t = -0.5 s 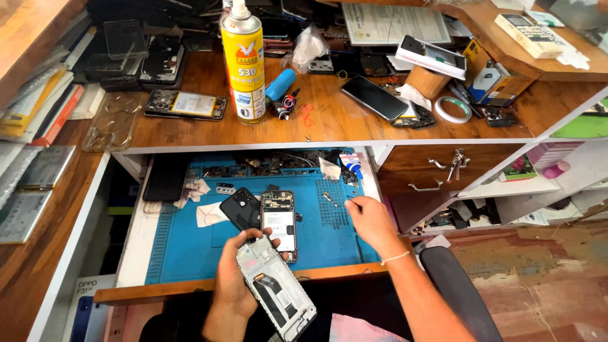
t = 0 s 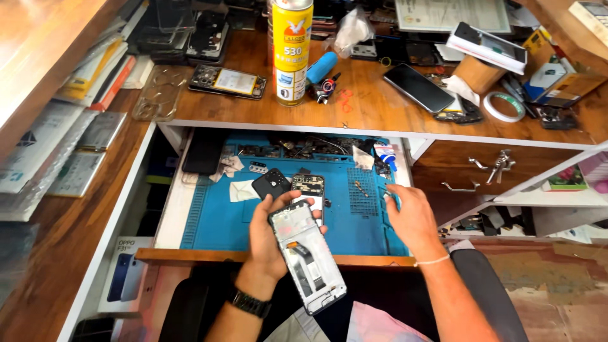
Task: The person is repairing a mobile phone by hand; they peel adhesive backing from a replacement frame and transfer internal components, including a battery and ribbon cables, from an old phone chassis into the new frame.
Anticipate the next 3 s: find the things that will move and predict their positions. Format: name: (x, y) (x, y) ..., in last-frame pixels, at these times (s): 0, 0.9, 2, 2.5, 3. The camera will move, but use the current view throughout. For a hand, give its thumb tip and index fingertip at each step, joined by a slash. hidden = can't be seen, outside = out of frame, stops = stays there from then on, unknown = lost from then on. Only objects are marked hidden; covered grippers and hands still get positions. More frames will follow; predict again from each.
silver phone frame with black ribbon cable: (307, 256) (382, 111) (415, 92) stops
glossy phone with red rubber bands: hidden hidden outside (346, 176) (300, 195)
left hand: (267, 195)/(298, 195) (261, 195)/(286, 195) (262, 203)/(281, 201) (307, 187)/(336, 173) (267, 187)/(312, 178)
right hand: (388, 198)/(390, 182) (395, 125)/(387, 128) outside (338, 214)/(368, 165) outside

